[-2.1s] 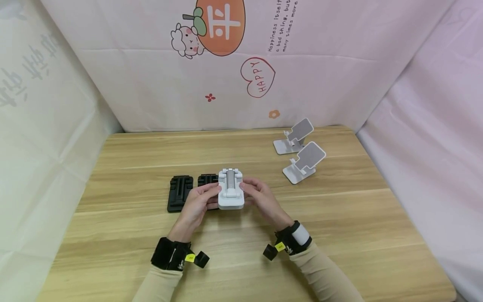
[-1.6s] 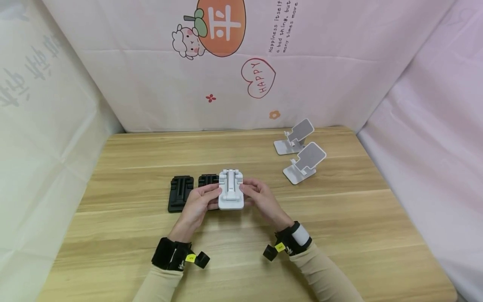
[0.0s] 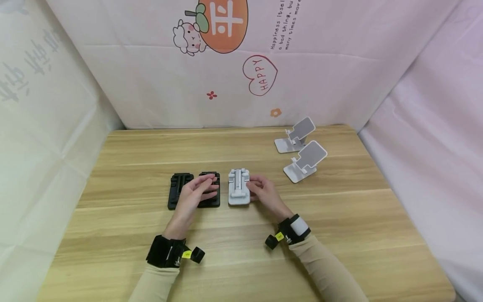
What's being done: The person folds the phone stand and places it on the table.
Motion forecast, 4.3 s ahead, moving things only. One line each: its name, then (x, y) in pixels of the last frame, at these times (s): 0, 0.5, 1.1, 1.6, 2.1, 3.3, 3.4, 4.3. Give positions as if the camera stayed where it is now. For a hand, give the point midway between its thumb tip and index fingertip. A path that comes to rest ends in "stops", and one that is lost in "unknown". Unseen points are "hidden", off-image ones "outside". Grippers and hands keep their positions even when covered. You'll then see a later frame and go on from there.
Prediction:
right hand: (252, 181) (250, 181) (251, 180) (252, 180) (253, 181) (309, 145) (314, 144) (315, 152)

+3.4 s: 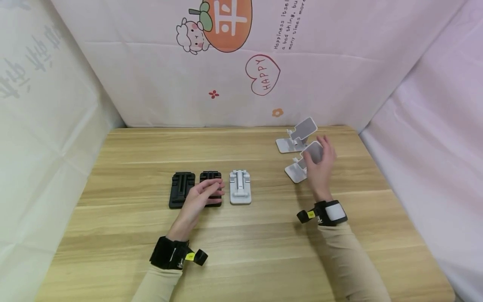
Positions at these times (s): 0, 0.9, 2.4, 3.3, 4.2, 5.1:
white folding phone stand: (303, 163) (306, 162) (307, 163) (291, 156) (253, 182) (243, 195)
left hand: (225, 181) (223, 182) (227, 182) (229, 183) (236, 183) (237, 187)
right hand: (316, 144) (317, 152) (317, 152) (299, 145) (256, 171) (242, 186)

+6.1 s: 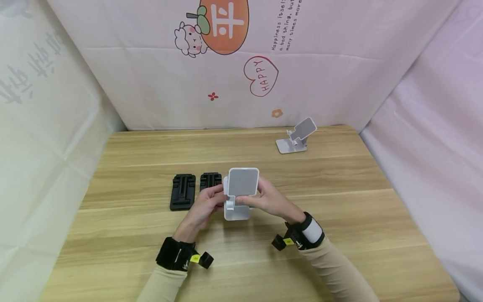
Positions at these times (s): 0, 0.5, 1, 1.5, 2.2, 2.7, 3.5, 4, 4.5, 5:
right hand: (241, 189) (242, 188) (242, 188) (241, 185) (244, 184) (245, 185) (245, 185) (246, 184) (253, 177) (255, 181)

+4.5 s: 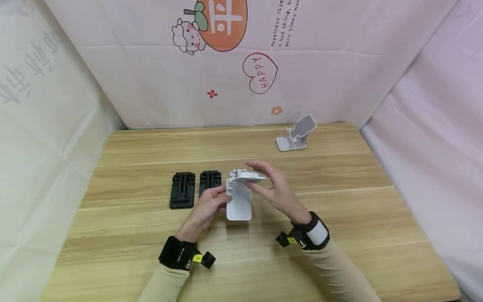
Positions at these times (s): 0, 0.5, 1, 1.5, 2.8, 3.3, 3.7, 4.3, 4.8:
left hand: (238, 192) (237, 192) (237, 191) (235, 189) (231, 189) (229, 189) stops
right hand: (252, 175) (254, 180) (255, 180) (252, 186) (243, 201) (241, 205) stops

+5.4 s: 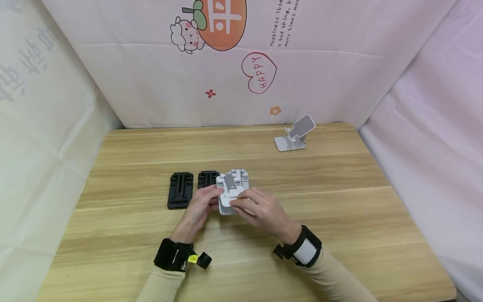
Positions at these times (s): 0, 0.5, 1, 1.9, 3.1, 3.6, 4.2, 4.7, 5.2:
white folding phone stand: (230, 193) (233, 192) (234, 193) (233, 193) (233, 194) (234, 194) (244, 187) (260, 184) (262, 184)
right hand: (237, 207) (252, 182) (249, 184) (247, 186) (247, 190) (247, 189) (258, 183) (272, 180) (274, 180)

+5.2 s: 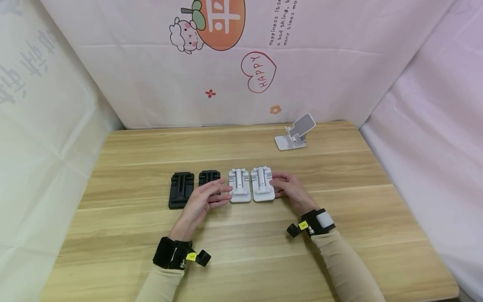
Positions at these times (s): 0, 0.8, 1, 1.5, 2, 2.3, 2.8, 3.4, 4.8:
right hand: (274, 179) (275, 179) (276, 180) (276, 180) (287, 166) (305, 153) (313, 135) (305, 129) (309, 133)

